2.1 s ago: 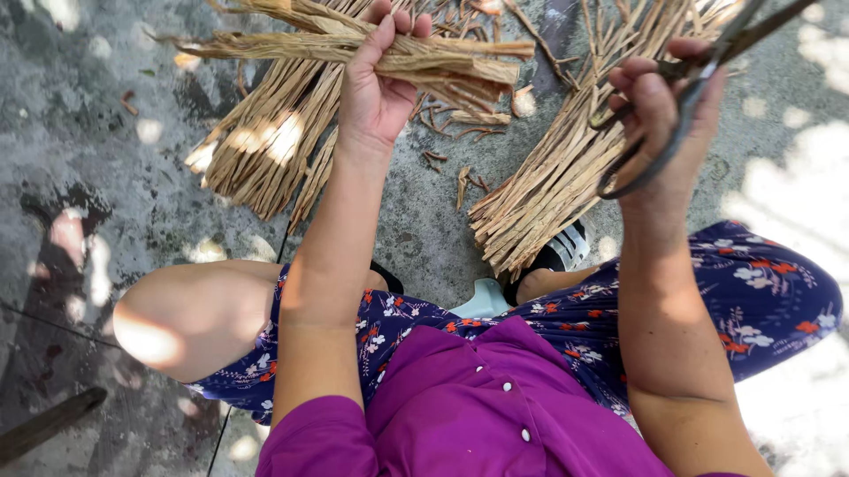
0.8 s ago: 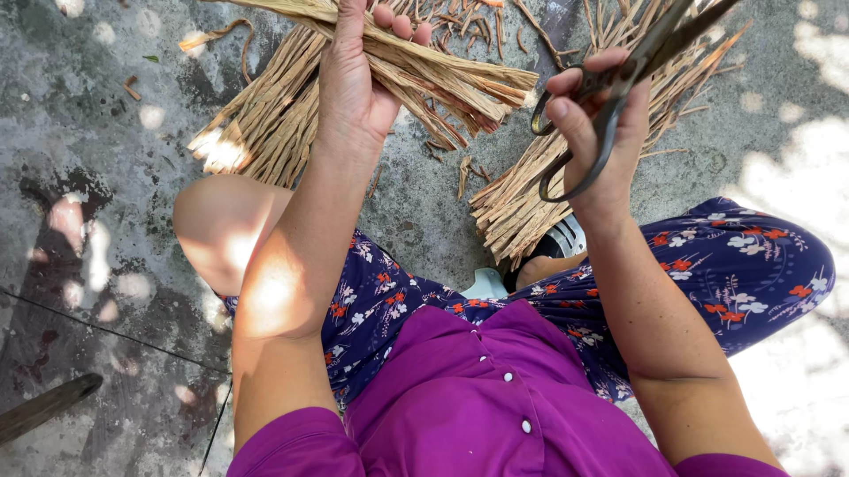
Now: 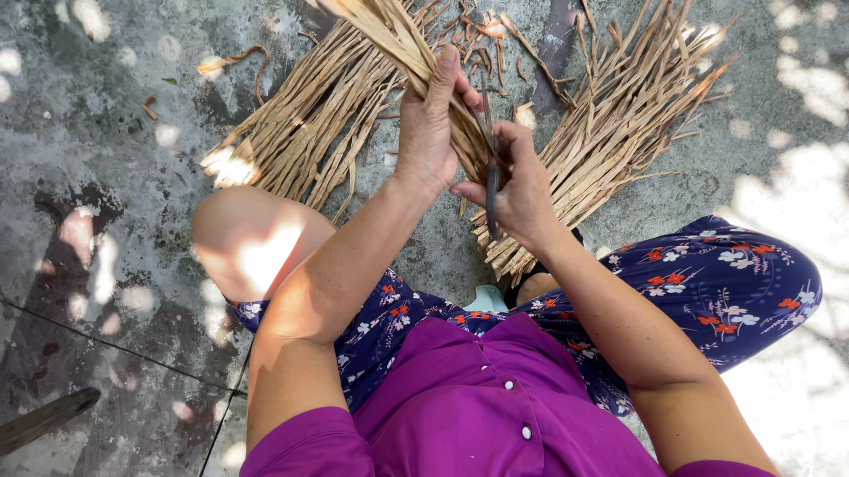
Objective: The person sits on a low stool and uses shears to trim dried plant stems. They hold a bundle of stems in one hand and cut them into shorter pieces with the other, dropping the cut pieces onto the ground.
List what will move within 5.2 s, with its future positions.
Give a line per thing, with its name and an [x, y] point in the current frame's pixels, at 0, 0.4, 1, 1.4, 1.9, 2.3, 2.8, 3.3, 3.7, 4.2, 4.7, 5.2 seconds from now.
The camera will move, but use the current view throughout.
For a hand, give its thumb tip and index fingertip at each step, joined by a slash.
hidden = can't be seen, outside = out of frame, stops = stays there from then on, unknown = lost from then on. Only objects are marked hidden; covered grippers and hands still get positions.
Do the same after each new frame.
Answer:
dark metal shears: [491, 162] [478, 185] [511, 188] [571, 130] [609, 116] [581, 119] [623, 109] [532, 150] [536, 145] [533, 145] [536, 149] [576, 128]
small bundle of dried stems: [431, 80] [404, 72] [346, 62] [409, 87] [426, 92] [418, 89] [415, 100] [421, 108] [419, 111] [428, 118] [430, 121] [438, 128]
left hand: [448, 56]/[457, 84] outside/[411, 28] [344, 9]/[382, 9] [428, 87]/[442, 84] [441, 99]/[456, 80] [424, 96]/[451, 90] [417, 93]/[452, 96] [437, 110]/[453, 98] [431, 106]/[442, 127] [439, 115]/[433, 159] [444, 116]/[439, 153] [451, 133]/[446, 129]
right hand: [457, 186]/[495, 130] [453, 204]/[464, 176] [479, 184]/[489, 161] [532, 156]/[558, 109] [565, 141]/[587, 109] [548, 140]/[561, 111] [573, 133]/[594, 105] [501, 177]/[516, 141] [506, 176]/[522, 139] [505, 179]/[530, 132] [506, 182]/[524, 144] [538, 154]/[562, 118]

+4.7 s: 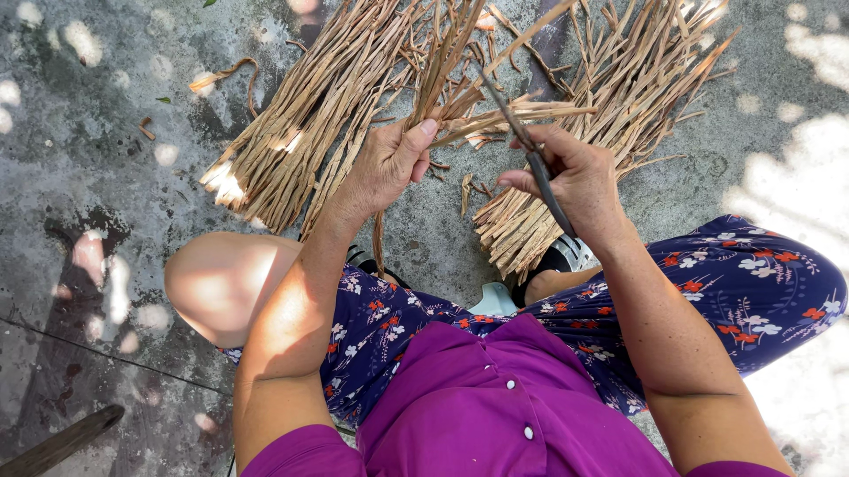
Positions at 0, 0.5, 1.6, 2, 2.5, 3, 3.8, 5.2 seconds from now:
dark metal shears: [531, 148] [571, 124] [548, 138] [581, 115] [585, 113] [606, 103] [468, 167] [747, 204]
small bundle of dried stems: [418, 126] [427, 133] [422, 141] [424, 139] [414, 137] [408, 134] [407, 73] [543, 197]
left hand: [431, 121]/[431, 158] [440, 138]/[437, 132] [448, 148]/[452, 98] [442, 142]/[444, 98] [430, 143]/[437, 106] [418, 139]/[441, 119] [402, 57]/[433, 65] [529, 253]/[507, 220]
right hand: [501, 184]/[518, 143] [532, 154]/[556, 114] [518, 173]/[531, 138] [539, 144]/[557, 117] [549, 136]/[562, 111] [566, 116]/[583, 93] [434, 200]/[447, 149] [765, 172]/[745, 170]

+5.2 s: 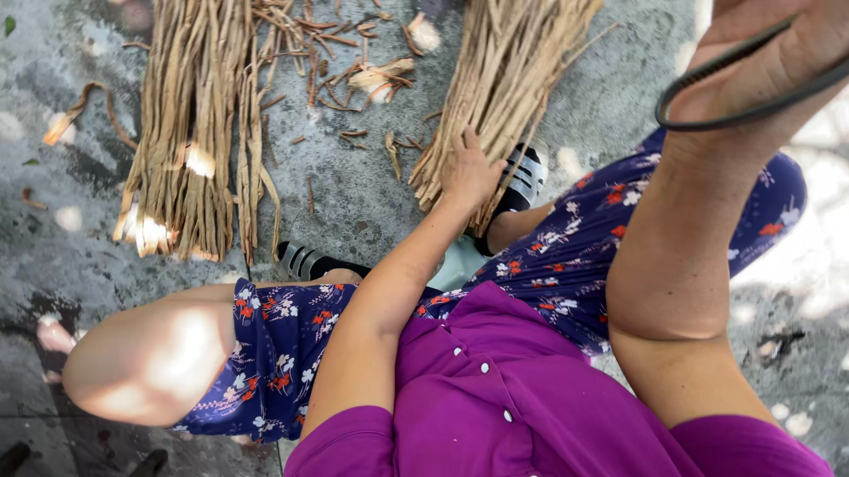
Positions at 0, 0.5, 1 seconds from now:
dark metal shears: [769, 73] [692, 52] [640, 37]
left hand: [502, 168]/[467, 134] [508, 158]/[473, 123] [260, 169]/[230, 159]

